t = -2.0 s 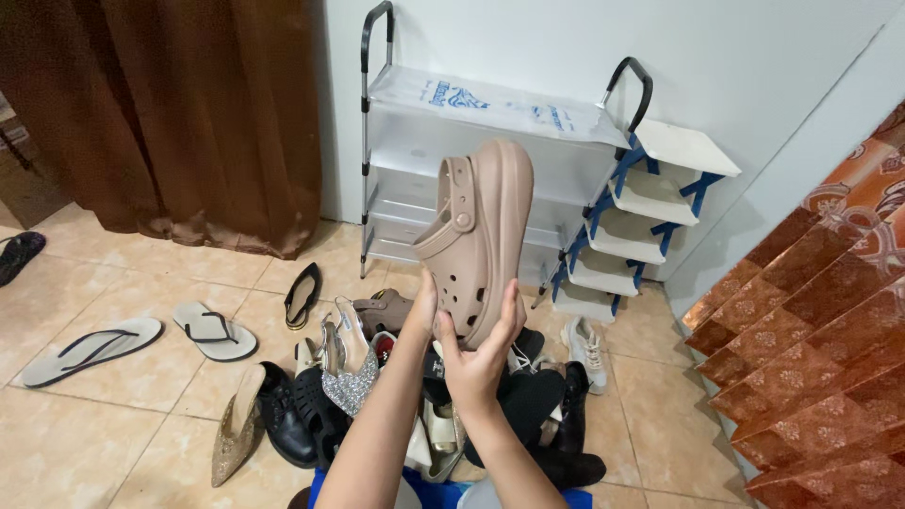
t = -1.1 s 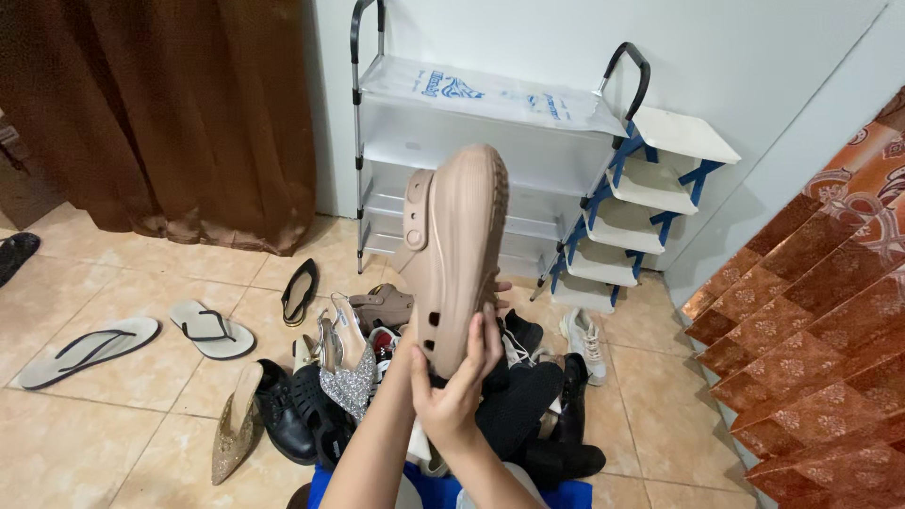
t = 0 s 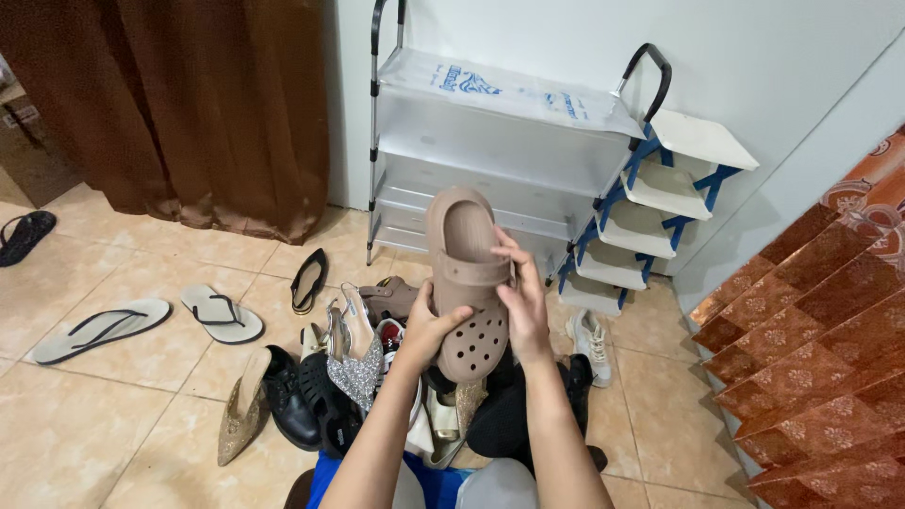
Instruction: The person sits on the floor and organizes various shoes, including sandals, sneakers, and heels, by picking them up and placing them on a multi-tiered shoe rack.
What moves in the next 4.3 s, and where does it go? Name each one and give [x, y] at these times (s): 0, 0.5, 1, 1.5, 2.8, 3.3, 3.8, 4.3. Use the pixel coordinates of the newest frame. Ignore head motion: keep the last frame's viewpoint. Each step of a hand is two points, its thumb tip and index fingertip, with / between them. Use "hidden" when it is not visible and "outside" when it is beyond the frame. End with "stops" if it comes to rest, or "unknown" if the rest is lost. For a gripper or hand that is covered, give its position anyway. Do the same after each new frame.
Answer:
taupe platform clog: [468, 286] [466, 283] [456, 239] [427, 235] [445, 242] [472, 228] [465, 216] [525, 127]
left hand: [469, 311]/[450, 276] [447, 281]/[454, 281] [432, 232]/[439, 238] [394, 225]/[421, 224] [417, 251]/[416, 238] [482, 276]/[436, 244] [465, 255]/[438, 227] [531, 170]/[496, 138]
right hand: [501, 288]/[495, 253] [469, 297]/[486, 255] [472, 331]/[502, 304] [462, 330]/[479, 319] [490, 258]/[490, 240] [519, 260]/[512, 248] [477, 267]/[498, 257] [537, 176]/[554, 180]

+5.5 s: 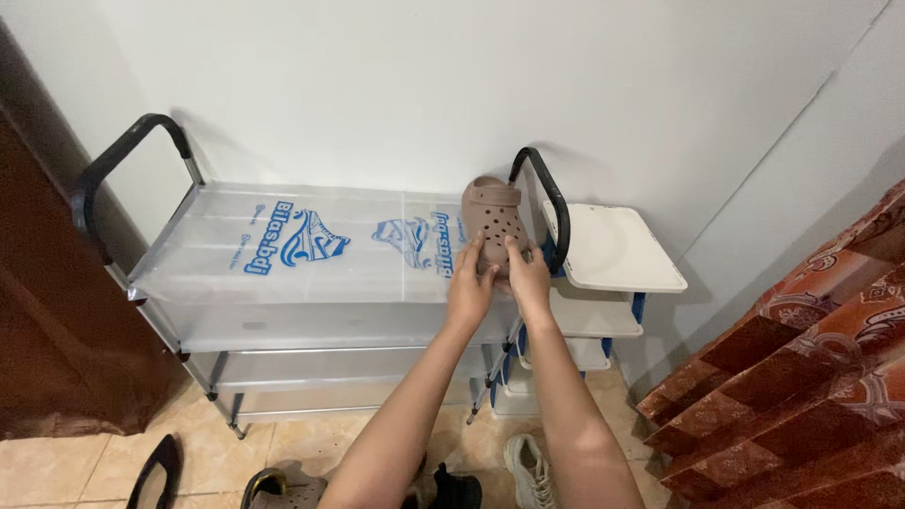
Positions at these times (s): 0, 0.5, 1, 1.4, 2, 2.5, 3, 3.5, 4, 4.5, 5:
taupe platform clog: [493, 223] [498, 226] [500, 228] [504, 224] [509, 223] [529, 208] stops
left hand: [495, 268]/[479, 231] [502, 276]/[483, 237] [499, 272]/[478, 246] [504, 270]/[486, 245] [506, 268]/[487, 243] [471, 327]/[463, 291] [381, 503]/[361, 461] outside outside outside outside
right hand: [507, 236]/[524, 242] [512, 242]/[536, 244] [511, 262]/[534, 257] [514, 264]/[536, 255] [510, 265]/[540, 254] [485, 315]/[514, 290] [391, 506]/[418, 460] outside outside outside outside

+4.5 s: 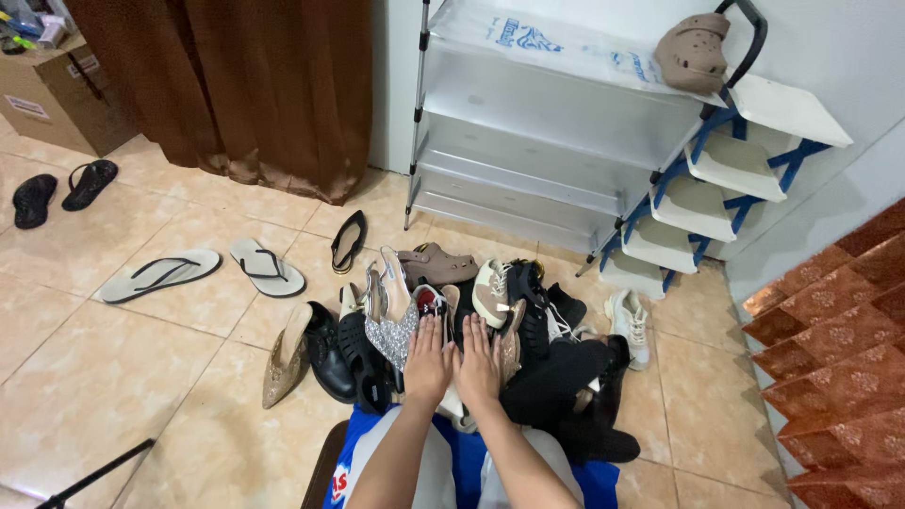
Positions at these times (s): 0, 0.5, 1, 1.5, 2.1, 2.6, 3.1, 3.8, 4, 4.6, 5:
taupe platform clog: [437, 266] [437, 266] [437, 266] [444, 259] [458, 230] [481, 238] [462, 272] [461, 277] [475, 264] [481, 254] [488, 257]
left hand: [451, 343]/[434, 316] [439, 290]/[423, 272] [443, 271]/[425, 261] [432, 275]/[429, 263] [458, 243]/[454, 237] [491, 246]/[465, 235] [469, 223]/[459, 239] [477, 239]/[459, 248] [482, 251]/[452, 223] [499, 242]/[438, 193] [497, 241]/[456, 187]
right hand: [453, 345]/[469, 316] [440, 304]/[452, 285] [443, 292]/[453, 272] [446, 292]/[456, 277] [476, 261]/[492, 241] [512, 245]/[530, 227] [514, 256]/[512, 259] [484, 278]/[477, 275] [488, 271]/[488, 265] [495, 270]/[500, 260] [495, 272]/[503, 263]

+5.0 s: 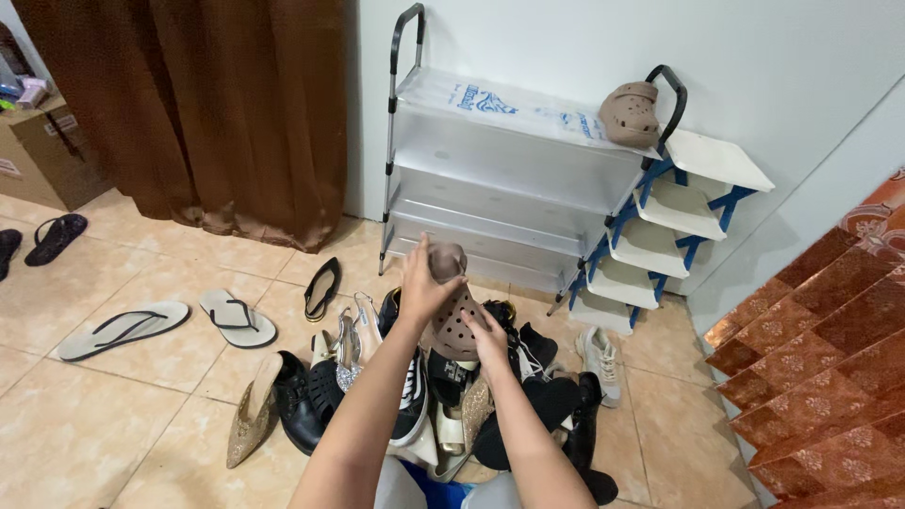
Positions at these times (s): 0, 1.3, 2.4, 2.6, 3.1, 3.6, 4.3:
taupe platform clog: [451, 301] [451, 255] [446, 256] [460, 264] [482, 290] [489, 290] [486, 271]
left hand: [464, 284]/[424, 235] [447, 275]/[451, 271] [466, 294]/[434, 271] [478, 305]/[433, 281] [491, 335]/[465, 285] [489, 340]/[455, 288] [477, 296]/[451, 268]
right hand: [464, 313]/[473, 304] [445, 315]/[467, 286] [459, 280]/[478, 251] [466, 279]/[487, 255] [517, 303]/[496, 292] [525, 300]/[503, 289] [495, 295]/[516, 265]

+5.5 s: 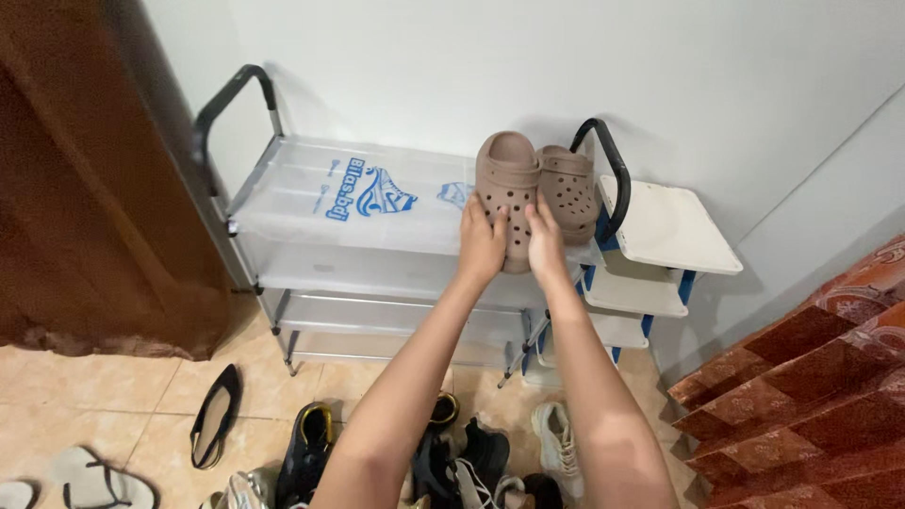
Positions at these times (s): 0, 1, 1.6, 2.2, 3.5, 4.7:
cream and tan sneaker: hidden hidden hidden hidden outside [400, 460]
left hand: [503, 210]/[471, 192] [504, 202]/[476, 184] [502, 199]/[477, 183] [509, 241]/[493, 217] outside [381, 473]/[369, 454]
right hand: [529, 206]/[535, 189] [525, 200]/[534, 182] [523, 203]/[534, 193] [520, 237]/[533, 221] outside [388, 454]/[403, 417]

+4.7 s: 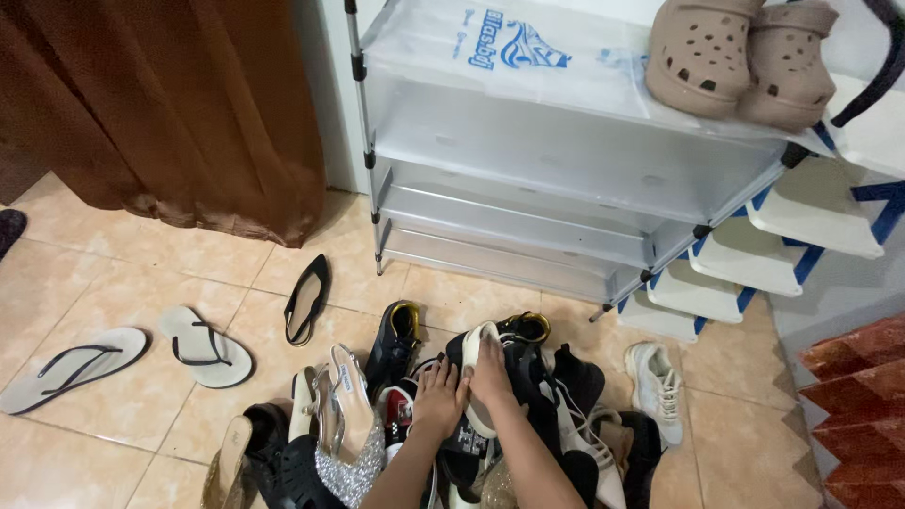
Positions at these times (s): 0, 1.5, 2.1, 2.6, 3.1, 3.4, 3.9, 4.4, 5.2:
cream and tan sneaker: [482, 375] [523, 342] [546, 439] [523, 406] [528, 402] [527, 405] [522, 376] [497, 362] [592, 366]
left hand: [466, 382]/[452, 364] [510, 375]/[492, 332] [545, 438]/[526, 386] [553, 458]/[491, 395] [551, 441]/[489, 383] [523, 407]/[499, 361] [460, 372]/[509, 346] [444, 349]/[499, 330] [608, 500]/[522, 397]
right hand: [470, 367]/[488, 334] [453, 425]/[430, 401] [573, 432]/[586, 425] [521, 334]/[523, 327] [486, 343]/[510, 344] [536, 363]/[553, 314] [541, 458]/[577, 385] outside/[539, 489] [633, 439]/[613, 377]

